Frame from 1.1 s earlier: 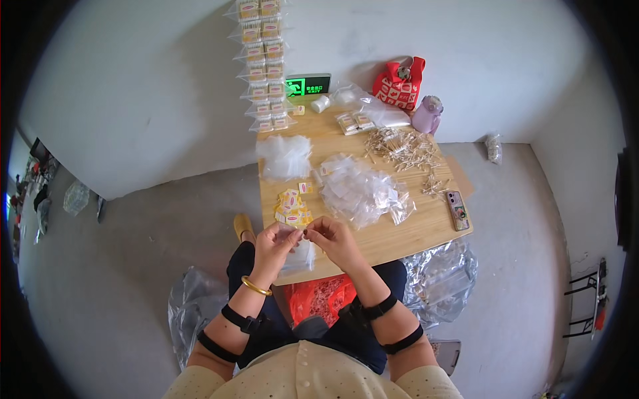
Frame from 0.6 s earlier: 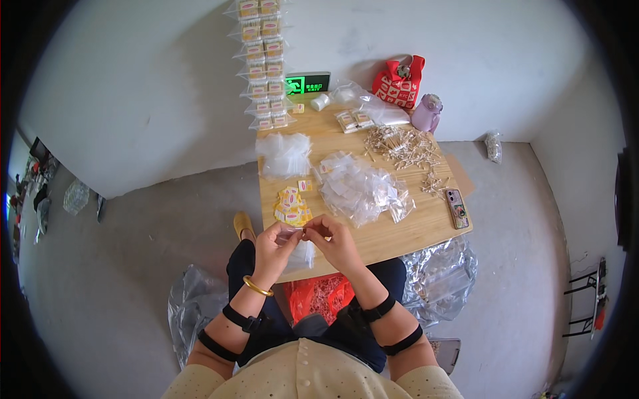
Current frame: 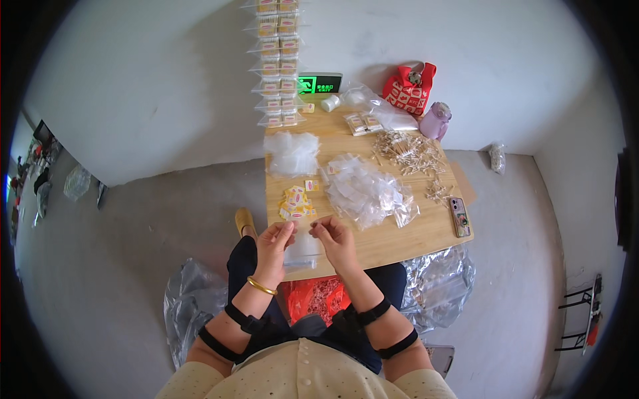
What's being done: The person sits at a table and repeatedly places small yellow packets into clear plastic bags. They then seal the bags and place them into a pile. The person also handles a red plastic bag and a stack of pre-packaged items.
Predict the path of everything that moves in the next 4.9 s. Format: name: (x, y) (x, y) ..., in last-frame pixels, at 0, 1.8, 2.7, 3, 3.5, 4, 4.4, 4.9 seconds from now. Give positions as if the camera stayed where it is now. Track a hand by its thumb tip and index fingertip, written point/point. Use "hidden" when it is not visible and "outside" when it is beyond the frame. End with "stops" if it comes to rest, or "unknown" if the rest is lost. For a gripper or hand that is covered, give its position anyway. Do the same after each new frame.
small clear plastic bag: hidden hidden (346, 205) (351, 198) (336, 202) (298, 214) (256, 217) (272, 224)
small yellow label card: hidden hidden hidden (349, 203) (347, 205) (335, 222) hidden hidden
left hand: (291, 226)/(294, 227) (311, 240)/(303, 219) (302, 261)/(301, 250) (308, 244)/(305, 228) (334, 221)/(330, 211) (291, 222)/(289, 223) (251, 215)/(253, 215) (270, 219)/(270, 220)
right hand: (316, 225)/(314, 225) (354, 211)/(353, 203) (341, 216)/(338, 202) (354, 201)/(350, 191) (352, 205)/(349, 199) (336, 221)/(334, 223) (294, 252)/(301, 246) (294, 240)/(292, 244)

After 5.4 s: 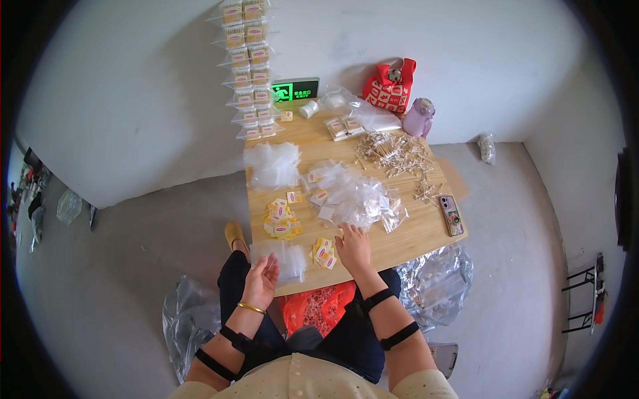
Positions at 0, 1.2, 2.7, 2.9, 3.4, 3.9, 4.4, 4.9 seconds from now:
small clear plastic bag: hidden (329, 215) (243, 235) (256, 248) (285, 261) hidden hidden hidden
small clear plastic bag: hidden hidden hidden hidden (324, 199) (325, 201) (331, 226) (308, 231)
small yellow label card: (326, 213) hidden (329, 256) (342, 251) (321, 246) hidden hidden hidden
small yellow label card: hidden hidden (320, 197) (320, 197) (320, 197) (320, 198) (328, 228) hidden
left hand: (264, 260)/(265, 259) (303, 287)/(292, 258) (258, 240)/(249, 237) (263, 250)/(253, 245) (284, 276)/(274, 254) (304, 287)/(294, 259) (303, 288)/(292, 257) (291, 256)/(280, 233)
right hand: (339, 239)/(341, 230) (329, 234)/(325, 228) (329, 256)/(334, 253) (332, 254)/(339, 248) (301, 262)/(310, 261) (325, 201)/(332, 194) (326, 233)/(330, 226) (321, 193)/(320, 175)

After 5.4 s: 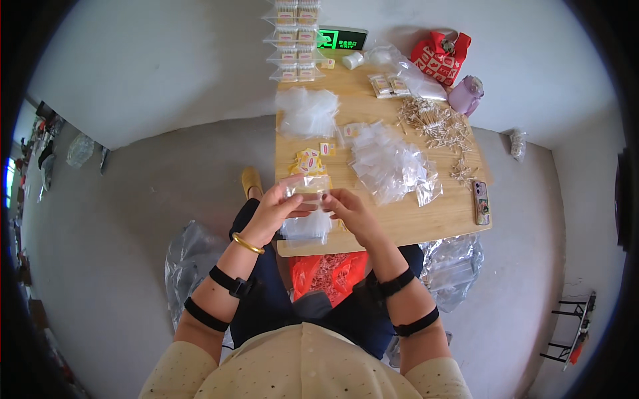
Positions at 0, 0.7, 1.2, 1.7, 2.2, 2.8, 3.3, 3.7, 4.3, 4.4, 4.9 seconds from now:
stack of clear plastic bags: (307, 226) (307, 226) (307, 226) (292, 232) (280, 250) (308, 218) (297, 215) (300, 203) (304, 89) (303, 86) (307, 103)
small clear plastic bag: (309, 192) (313, 216) hidden hidden hidden hidden hidden hidden hidden hidden hidden
left hand: (301, 194)/(303, 177) (310, 254)/(311, 202) (308, 245)/(307, 197) (286, 230)/(264, 215) (275, 248)/(270, 241) (300, 226)/(296, 218) (292, 222)/(287, 199) (292, 210)/(288, 196) (291, 88)/(290, 89) (290, 85)/(290, 86) (304, 106)/(291, 91)
right hand: (326, 199)/(328, 200) (324, 220)/(338, 208) (316, 224)/(334, 206) (303, 233)/(317, 215) (289, 244)/(300, 220) (315, 235)/(322, 203) (310, 230)/(316, 189) (312, 210)/(317, 202) (318, 90)/(322, 92) (316, 86)/(319, 87) (318, 102)/(328, 95)

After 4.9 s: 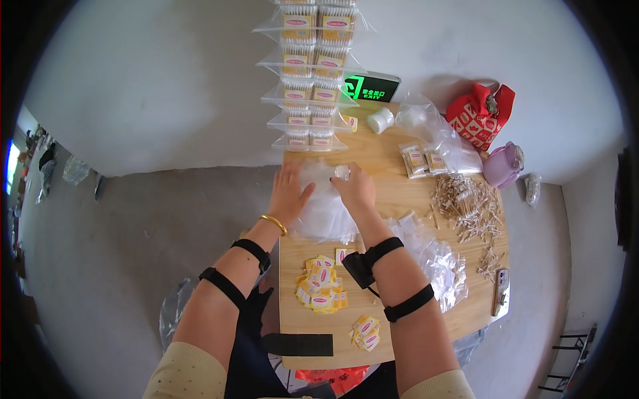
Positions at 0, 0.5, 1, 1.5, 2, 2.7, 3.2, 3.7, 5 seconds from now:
small clear plastic bag: hidden hidden hidden (385, 280) (386, 293) (339, 360) (336, 370) (341, 364) (338, 370)
small yellow label card: hidden hidden hidden (382, 283) (392, 306) (345, 361) (343, 372) stops
left hand: (316, 186)/(300, 161) (332, 179)/(315, 149) (288, 188)/(282, 172) (336, 327)/(339, 311) (335, 341)/(327, 317) (332, 365)/(330, 362) (334, 373)/(320, 373) (335, 373)/(326, 372) (337, 375)/(328, 370)
right hand: (334, 181)/(347, 170) (336, 170)/(359, 157) (401, 209)/(404, 199) (385, 291)/(394, 273) (385, 310)/(385, 289) (370, 359)/(365, 354) (369, 367)/(366, 361) (361, 362)/(362, 355) (357, 369)/(355, 365)

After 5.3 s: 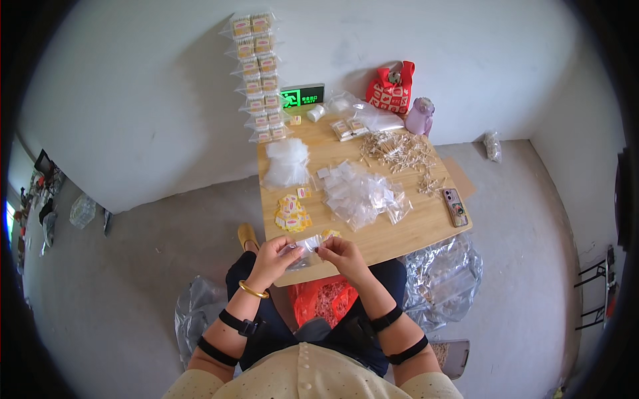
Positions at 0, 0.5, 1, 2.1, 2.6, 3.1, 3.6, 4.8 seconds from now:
small clear plastic bag: (305, 248) (301, 252) (301, 254) (296, 257) (285, 247) (292, 260) (297, 262) (297, 262)
small yellow label card: (310, 244) (325, 246) (322, 250) (311, 250) (349, 246) hidden hidden hidden
left hand: (302, 250)/(299, 250) (301, 249)/(301, 252) (300, 252)/(300, 253) (293, 249)/(293, 251) (277, 253)/(284, 248) (280, 274)/(291, 264) (308, 282)/(296, 254) (300, 265)/(288, 243)
right hand: (319, 250)/(319, 250) (324, 250)/(318, 251) (322, 250)/(318, 252) (324, 252)/(326, 251) (354, 251)/(348, 245) (306, 260)/(311, 250) (326, 218)/(330, 205) (346, 185)/(342, 178)

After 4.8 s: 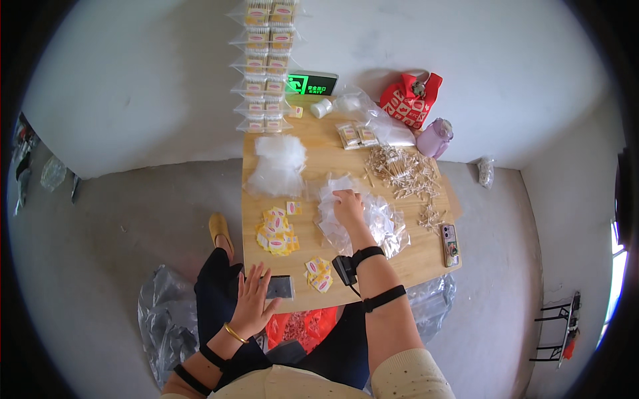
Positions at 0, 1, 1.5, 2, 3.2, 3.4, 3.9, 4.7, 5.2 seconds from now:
small clear plastic bag: (337, 192) (278, 288) (274, 290) (274, 290) (274, 290) (274, 290) (274, 290) (274, 290) hidden
small clear plastic bag: hidden hidden hidden hidden hidden hidden hidden (208, 237) (238, 293)
left hand: (281, 299)/(269, 271) (286, 315)/(275, 289) (227, 310)/(207, 287) (190, 311)/(174, 297) (255, 303)/(252, 301) (254, 299)/(252, 294) (281, 268)/(284, 263) (202, 231)/(197, 228) (219, 292)/(207, 280)
right hand: (339, 203)/(336, 193) (289, 278)/(288, 271) (298, 331)/(297, 329) (281, 340)/(276, 334) (362, 326)/(365, 321) (363, 327)/(367, 322) (360, 323)/(363, 319) (303, 330)/(302, 328) (253, 304)/(253, 300)

